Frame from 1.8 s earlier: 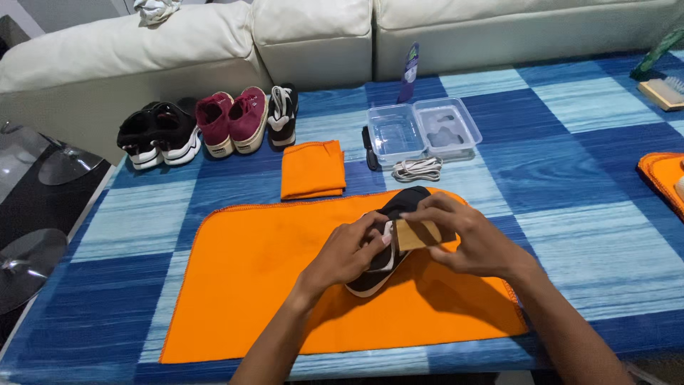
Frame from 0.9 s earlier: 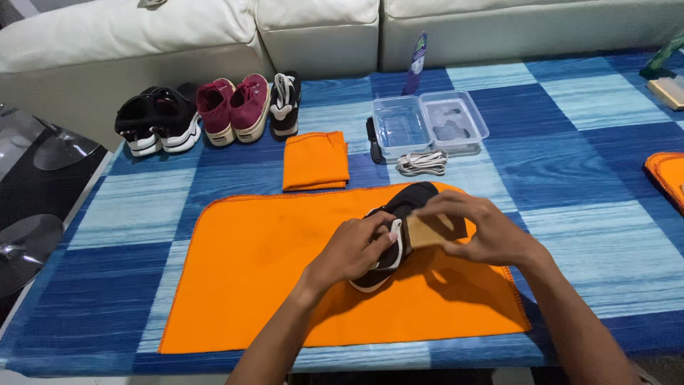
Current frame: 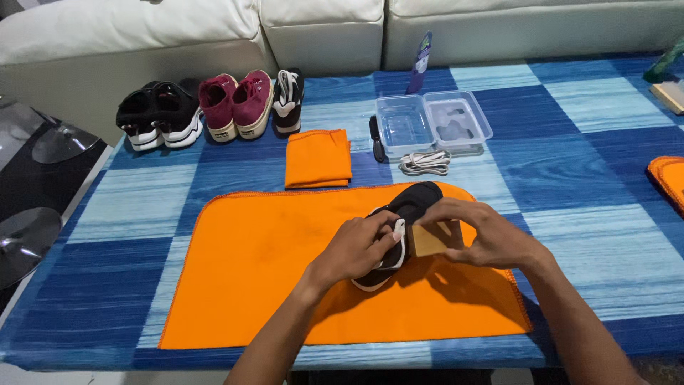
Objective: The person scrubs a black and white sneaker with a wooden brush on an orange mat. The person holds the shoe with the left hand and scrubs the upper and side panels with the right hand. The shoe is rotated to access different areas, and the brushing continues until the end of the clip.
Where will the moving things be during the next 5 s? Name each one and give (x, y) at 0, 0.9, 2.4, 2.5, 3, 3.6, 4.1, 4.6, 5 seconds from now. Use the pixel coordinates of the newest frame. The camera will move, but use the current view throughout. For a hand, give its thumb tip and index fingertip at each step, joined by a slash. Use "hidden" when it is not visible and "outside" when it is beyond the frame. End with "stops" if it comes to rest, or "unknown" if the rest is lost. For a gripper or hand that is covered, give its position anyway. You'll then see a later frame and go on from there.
wooden scrub brush: (436, 237) (436, 243) (433, 237) (433, 252) (435, 220) (444, 211) (440, 211) stops
right hand: (441, 252)/(416, 221) (446, 252)/(416, 227) (437, 253)/(415, 226) (439, 265)/(414, 242) (434, 237)/(418, 203) (449, 225)/(429, 193) (437, 229)/(424, 192) (438, 228)/(421, 196) (444, 226)/(424, 197)

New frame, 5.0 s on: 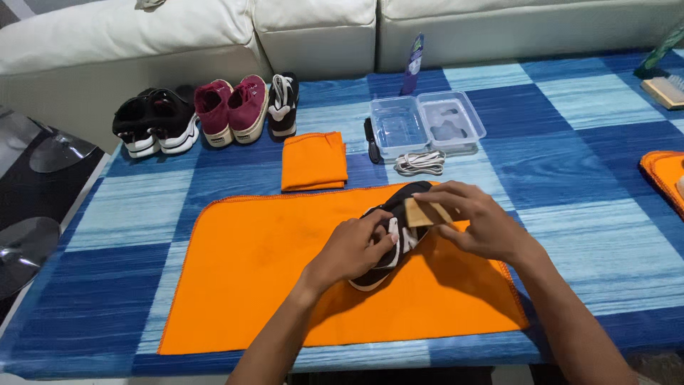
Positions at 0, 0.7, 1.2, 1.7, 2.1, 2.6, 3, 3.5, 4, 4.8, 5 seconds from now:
left hand: (394, 236)/(394, 218) (400, 249)/(402, 214) stops
right hand: (439, 227)/(418, 198) (446, 212)/(428, 185) (440, 215)/(419, 198) (435, 219)/(413, 207) (435, 218)/(413, 207) (439, 215)/(416, 203) (440, 216)/(417, 203) (443, 208)/(425, 201) (448, 212)/(428, 193) (453, 213)/(432, 194) (438, 224)/(418, 203)

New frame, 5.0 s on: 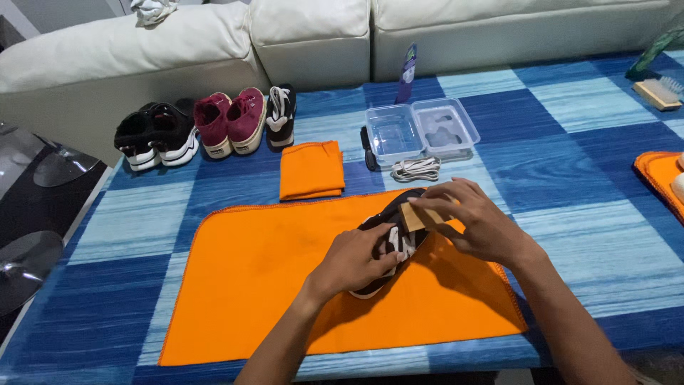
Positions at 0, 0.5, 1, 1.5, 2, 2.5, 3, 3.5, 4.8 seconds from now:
wooden scrub brush: (424, 215) (430, 209) (432, 195) (434, 207) (421, 194) (440, 210) (416, 194) (441, 212) (435, 222)
right hand: (434, 226)/(414, 206) (438, 224)/(421, 201) (433, 207)/(421, 181) (431, 218)/(427, 205) (421, 202)/(415, 192) (442, 226)/(442, 218) (417, 205)/(413, 192) (437, 234)/(440, 201) (427, 233)/(439, 202)

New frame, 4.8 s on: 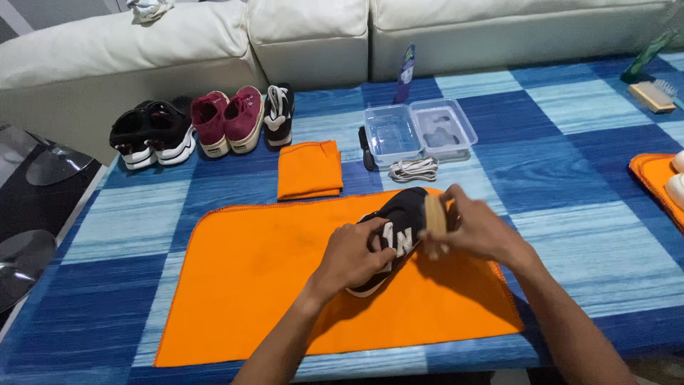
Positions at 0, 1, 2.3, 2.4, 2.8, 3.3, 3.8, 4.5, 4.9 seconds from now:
black and white sneaker: (390, 241) (384, 236) (384, 237) (383, 236) (382, 236) (385, 237) (384, 236) (370, 229) (374, 224)
wooden scrub brush: (435, 225) (424, 227) (426, 221) (423, 231) (422, 225) (424, 229) (425, 236) (418, 224) (369, 271)
left hand: (389, 252)/(387, 224) (378, 243)/(377, 216) (378, 243)/(380, 215) (377, 242)/(379, 215) (377, 244)/(377, 215) (381, 245)/(381, 216) (379, 245)/(381, 218) (359, 226)/(364, 217) (364, 229)/(365, 217)
right hand: (427, 236)/(439, 204) (415, 248)/(426, 205) (419, 244)/(428, 200) (419, 254)/(420, 210) (417, 250)/(418, 204) (420, 251)/(421, 206) (420, 258)/(419, 211) (417, 247)/(415, 196) (378, 288)/(366, 268)

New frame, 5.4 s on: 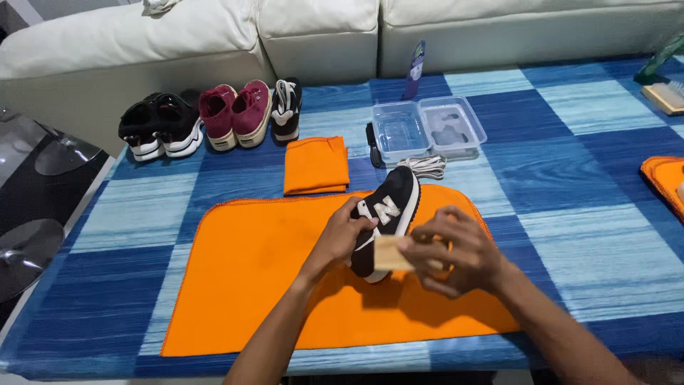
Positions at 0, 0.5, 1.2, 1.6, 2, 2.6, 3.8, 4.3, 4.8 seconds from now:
wooden scrub brush: (404, 255) (415, 233) (414, 247) (387, 273) (398, 261) (387, 276) (398, 265) (427, 218) (413, 238)
right hand: (418, 269)/(406, 254) (429, 247)/(418, 237) (425, 265)/(412, 250) (404, 287)/(390, 277) (415, 282)/(400, 264) (409, 290)/(384, 266) (413, 249)/(390, 246) (445, 214)/(424, 200) (424, 226)/(406, 218)

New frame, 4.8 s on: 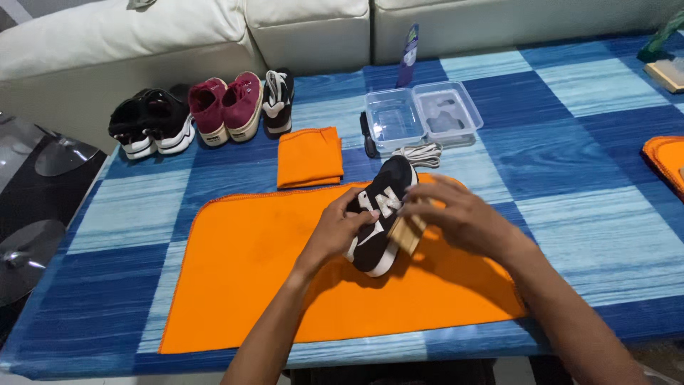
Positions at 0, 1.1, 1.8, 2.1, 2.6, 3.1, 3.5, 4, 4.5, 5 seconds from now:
wooden scrub brush: (409, 230) (403, 227) (409, 221) (397, 244) (391, 260) (394, 247) (381, 272) (408, 231) (389, 251) (382, 257)
right hand: (420, 217)/(401, 210) (413, 228)/(401, 226) (428, 210)/(415, 215) (411, 236)/(400, 243) (407, 254)/(395, 258) (423, 248)/(398, 256) (407, 269)/(388, 273) (432, 227)/(414, 238) (412, 248)/(393, 255) (406, 258)/(388, 255)

